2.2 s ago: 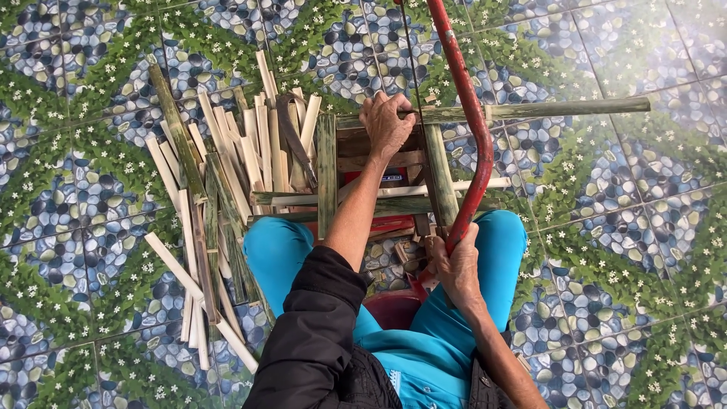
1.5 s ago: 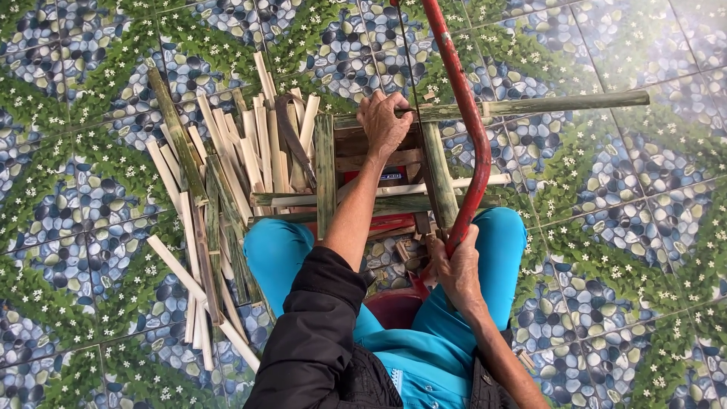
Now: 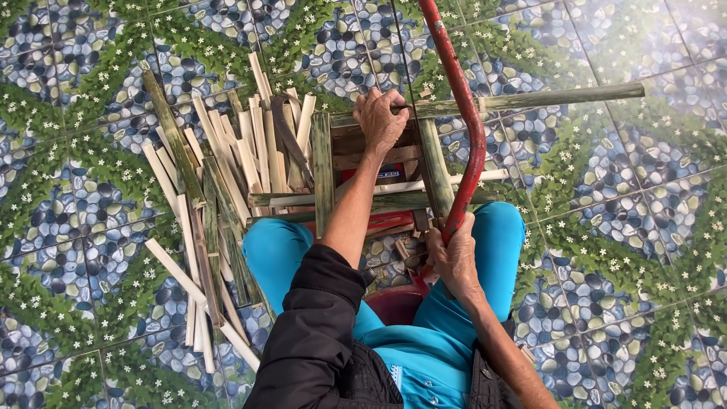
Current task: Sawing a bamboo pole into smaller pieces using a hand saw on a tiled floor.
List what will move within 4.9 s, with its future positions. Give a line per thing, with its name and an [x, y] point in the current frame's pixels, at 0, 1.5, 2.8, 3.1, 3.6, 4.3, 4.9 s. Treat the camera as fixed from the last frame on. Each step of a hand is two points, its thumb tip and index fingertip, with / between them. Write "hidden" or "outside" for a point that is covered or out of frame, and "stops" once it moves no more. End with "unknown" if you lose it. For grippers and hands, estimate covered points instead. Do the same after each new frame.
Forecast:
red bow saw: [470, 114] [468, 115] [468, 129] [470, 117] [472, 118] [472, 130] [469, 123]
right hand: [434, 231]/[443, 225] [433, 231]/[442, 225] [431, 248]/[445, 243] [435, 232]/[445, 227] [435, 232]/[444, 225] [434, 247]/[445, 242] [432, 240]/[444, 233]

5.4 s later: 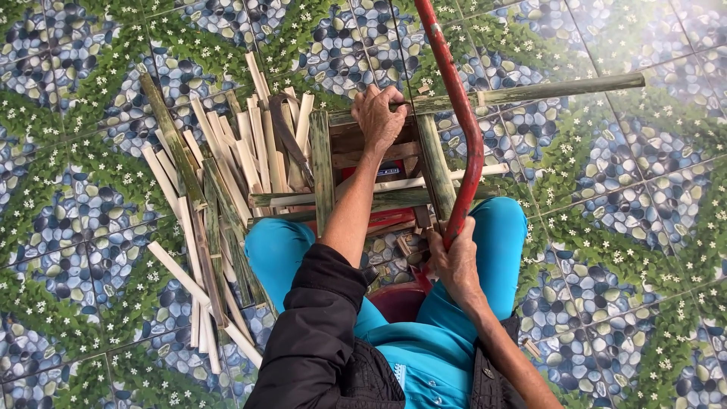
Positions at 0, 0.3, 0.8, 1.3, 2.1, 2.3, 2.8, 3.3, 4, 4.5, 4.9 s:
red bow saw: [467, 116] [468, 117] [469, 116] [468, 109] [480, 109] [468, 111] [450, 116] [465, 129] [470, 112] stops
right hand: [433, 235]/[444, 229] [434, 236]/[445, 229] [436, 236]/[447, 230] [432, 225]/[443, 218] [434, 227]/[447, 219] [430, 234]/[450, 215] [431, 248]/[463, 212] [427, 252]/[443, 249] [432, 231]/[445, 228] [432, 230]/[447, 228] [433, 238]/[448, 235]

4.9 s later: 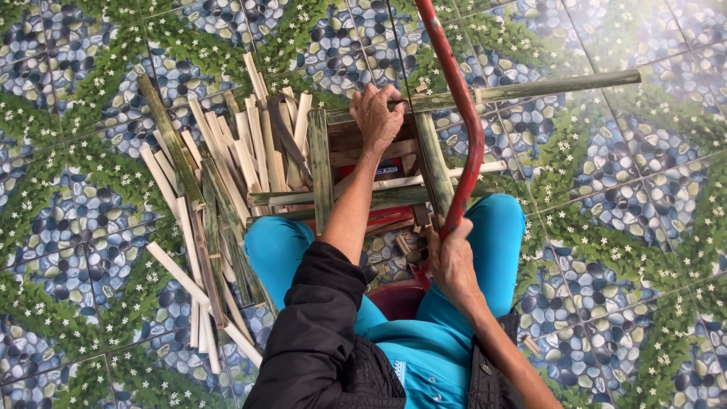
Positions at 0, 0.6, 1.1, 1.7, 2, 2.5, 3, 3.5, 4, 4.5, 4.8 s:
red bow saw: [469, 114] [471, 110] [475, 112] [471, 114] [476, 122] [475, 123] [478, 127] [480, 131] [480, 133] [480, 134] [471, 108]
right hand: [431, 236]/[446, 232] [430, 229]/[444, 225] [429, 231]/[444, 228] [429, 234]/[444, 230] [430, 244]/[445, 242] [436, 246]/[453, 242] [432, 248]/[449, 242] [434, 251]/[451, 246] [431, 251]/[447, 247] [434, 252]/[450, 248] [428, 226]/[444, 223]

